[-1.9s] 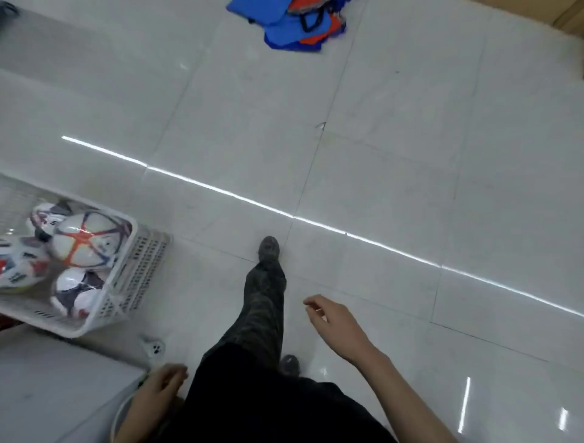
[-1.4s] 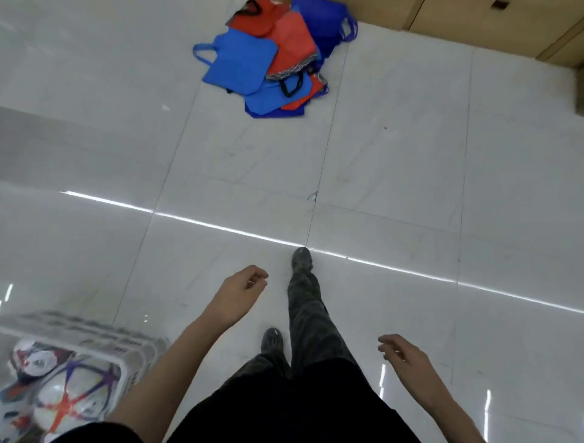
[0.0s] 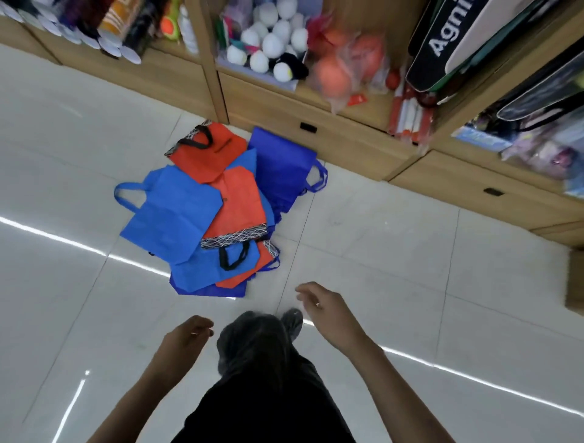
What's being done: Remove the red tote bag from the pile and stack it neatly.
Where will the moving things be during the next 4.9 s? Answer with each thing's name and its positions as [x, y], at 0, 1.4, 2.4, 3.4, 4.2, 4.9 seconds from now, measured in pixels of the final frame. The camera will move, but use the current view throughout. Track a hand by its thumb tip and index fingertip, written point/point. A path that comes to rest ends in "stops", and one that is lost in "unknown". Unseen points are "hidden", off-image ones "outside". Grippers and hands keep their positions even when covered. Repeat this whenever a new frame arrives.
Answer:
bunch of red tote bags: [237, 208] [237, 208] [248, 243] [246, 324] [235, 295] [235, 295]
red tote bag with black handles: [208, 153] [208, 153] [208, 153] [208, 153] [208, 153] [221, 195]
left hand: [205, 333]/[213, 329] [260, 215]/[253, 215] [257, 267]/[248, 269] [268, 287]/[246, 289] [244, 223]/[231, 223] [218, 221]/[218, 221]
right hand: [302, 297]/[293, 293] [251, 175]/[250, 171] [269, 230]/[262, 229] [254, 276]/[250, 277] [234, 189]/[229, 184] [237, 209]/[227, 212]

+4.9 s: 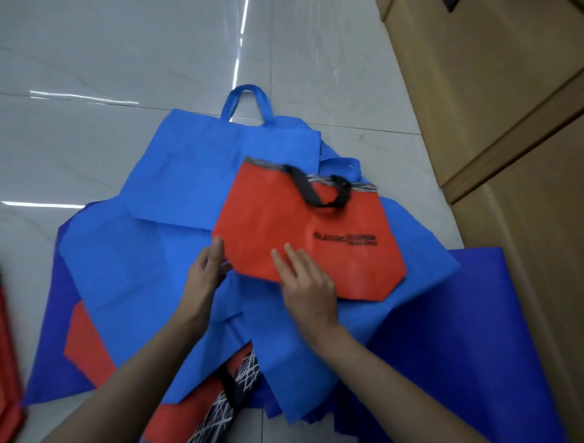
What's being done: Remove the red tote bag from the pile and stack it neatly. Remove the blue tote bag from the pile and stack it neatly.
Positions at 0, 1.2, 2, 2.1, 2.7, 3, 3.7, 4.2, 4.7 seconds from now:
red tote bag with black handles: [310, 233] outside outside stops
blue tote bag: [201, 169] [201, 169] [201, 169] [217, 180] [332, 290] [330, 318] [118, 240] [18, 249] outside
blue tote bag: [338, 324] [338, 324] [338, 324] [338, 324] [338, 324] [284, 348] [165, 328] [146, 314] [9, 442]
left hand: [229, 236]/[239, 242] outside [97, 310]/[74, 292] [108, 301]/[93, 282] [230, 287]/[246, 309] [191, 238]/[253, 247] [39, 273]/[53, 262] [12, 309]/[7, 293] outside
right hand: [287, 278]/[273, 256] [27, 412]/[1, 379] [251, 240]/[254, 209] [268, 238]/[263, 223] [333, 404]/[339, 347] [307, 414]/[309, 387] [197, 362]/[185, 331] [158, 290]/[189, 263] [186, 279]/[211, 255]

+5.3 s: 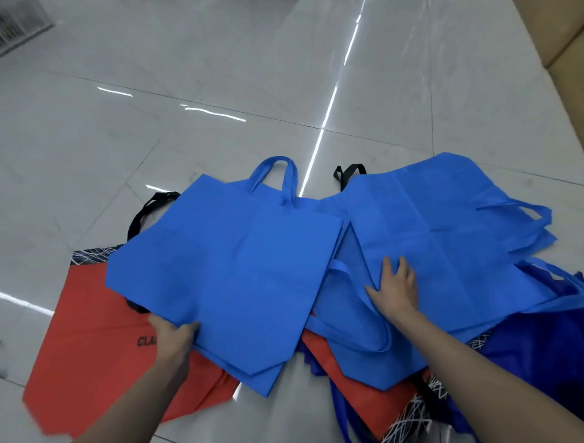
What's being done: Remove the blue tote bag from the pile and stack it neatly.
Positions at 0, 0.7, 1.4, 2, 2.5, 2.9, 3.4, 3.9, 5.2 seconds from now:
blue tote bag: [258, 381] [259, 397] [271, 398] hidden hidden hidden hidden hidden hidden
blue tote bag: [438, 242] [340, 195] [229, 285] [225, 233] [247, 159] [220, 151] [216, 158] stops
blue tote bag: [493, 201] [493, 201] [493, 201] [493, 201] [493, 201] [493, 201] [493, 201] [456, 215] [390, 299]
left hand: [198, 321]/[172, 305] [200, 325]/[177, 304] [195, 313]/[180, 309] [196, 275]/[190, 265] [222, 268]/[201, 258] [222, 268]/[203, 264] [231, 276]/[210, 254] [313, 272]/[309, 263] [306, 256]/[296, 257]
right hand: [366, 282]/[388, 258] [353, 279]/[331, 241] [271, 322]/[287, 302] [303, 231]/[303, 217] [303, 172]/[313, 163] [263, 161]/[282, 158] [348, 234]/[346, 218] [441, 276]/[430, 266] [490, 359]/[465, 308]

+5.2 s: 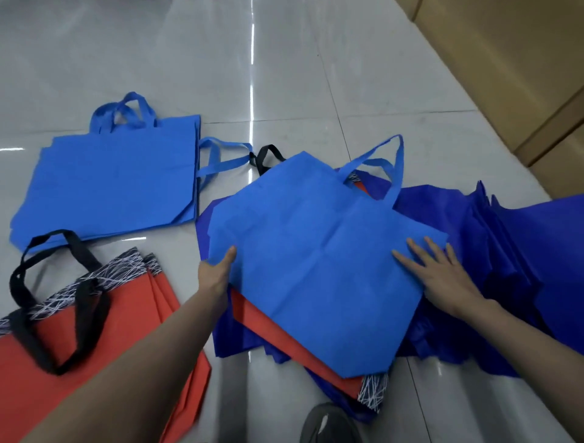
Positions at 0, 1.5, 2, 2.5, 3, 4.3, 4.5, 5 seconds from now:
red tote bag with black handles: [297, 347] [297, 347] [297, 347] [297, 347] [336, 302] [337, 224] [299, 258] [283, 265]
red tote bag with black handles: [358, 185] [358, 185] [358, 185] [358, 185] [292, 221] [257, 267] [278, 189] [259, 194]
blue tote bag: [324, 260] [232, 164] [135, 173] [115, 172] stops
left hand: [237, 249]/[230, 254] [158, 220]/[138, 208] [152, 284]/[126, 266] [165, 279]/[137, 257] [265, 272]/[245, 274] [223, 266]/[229, 259] [217, 249]/[225, 262] [219, 255]/[218, 271]
right hand: [430, 283]/[398, 245] [294, 195]/[291, 180] [192, 173]/[211, 174] [240, 202]/[230, 198] [369, 277]/[384, 267] [393, 257]/[402, 249] [387, 258]/[381, 238] [341, 238]/[347, 235]

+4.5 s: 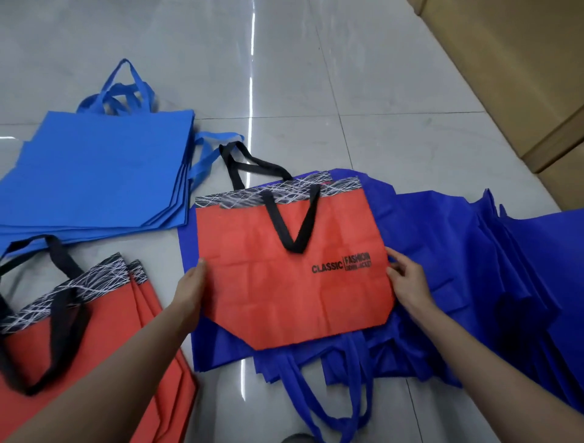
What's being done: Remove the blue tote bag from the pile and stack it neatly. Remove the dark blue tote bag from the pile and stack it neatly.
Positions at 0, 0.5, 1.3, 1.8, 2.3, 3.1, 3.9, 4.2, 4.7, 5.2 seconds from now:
red tote bag with black handles: [294, 265] [277, 271] [103, 369] [88, 381] [79, 350] stops
red tote bag with black handles: [274, 190] [255, 196] [59, 277] hidden hidden hidden hidden hidden hidden hidden
dark blue tote bag: [224, 345] [224, 345] [224, 345] [224, 345] [286, 281] [251, 277] [294, 222] [342, 251] [308, 178] [287, 166]
dark blue tote bag: hidden hidden hidden hidden hidden [366, 247] [366, 247] [262, 327] [288, 280] [302, 314]
left hand: [206, 258]/[215, 270] [208, 264]/[207, 281] outside [78, 410]/[66, 381] [214, 317]/[193, 315] [150, 270]/[157, 260] [232, 261]/[209, 266] [230, 256]/[233, 274] [203, 256]/[207, 257] [229, 279]/[240, 279]
right hand: [387, 269]/[381, 247] [338, 247]/[344, 243] [142, 359]/[137, 348] [209, 325]/[217, 307] [263, 313]/[275, 320] [216, 194]/[213, 129] [390, 221]/[394, 216] [446, 259]/[455, 247] [378, 205]/[384, 195] [324, 252]/[319, 225]

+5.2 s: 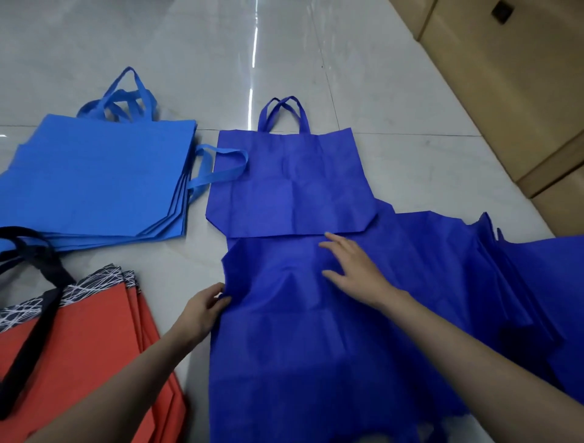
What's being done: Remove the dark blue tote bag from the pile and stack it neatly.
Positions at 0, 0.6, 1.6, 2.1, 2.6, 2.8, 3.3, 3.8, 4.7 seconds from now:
dark blue tote bag: [306, 338] [272, 303] [286, 160] [294, 166] [294, 166] [294, 166] [294, 166] [294, 166] hidden
dark blue tote bag: hidden hidden [305, 298] [313, 300] [302, 327] [300, 308] [319, 192] [292, 192] [285, 170]
left hand: [227, 295]/[238, 295] [168, 211]/[126, 188] [236, 219]/[231, 214] [246, 247]/[222, 242] [206, 270]/[214, 263] [212, 238]/[223, 235] [155, 173]/[112, 148] [245, 225]/[239, 241] [242, 202]/[225, 192]
right hand: [324, 270]/[320, 243] [288, 158]/[292, 153] [351, 204]/[357, 213] [384, 235]/[405, 228] [393, 276]/[413, 262] [309, 227]/[319, 179] [395, 99]/[392, 106] [353, 218]/[358, 210] [371, 185]/[385, 182]

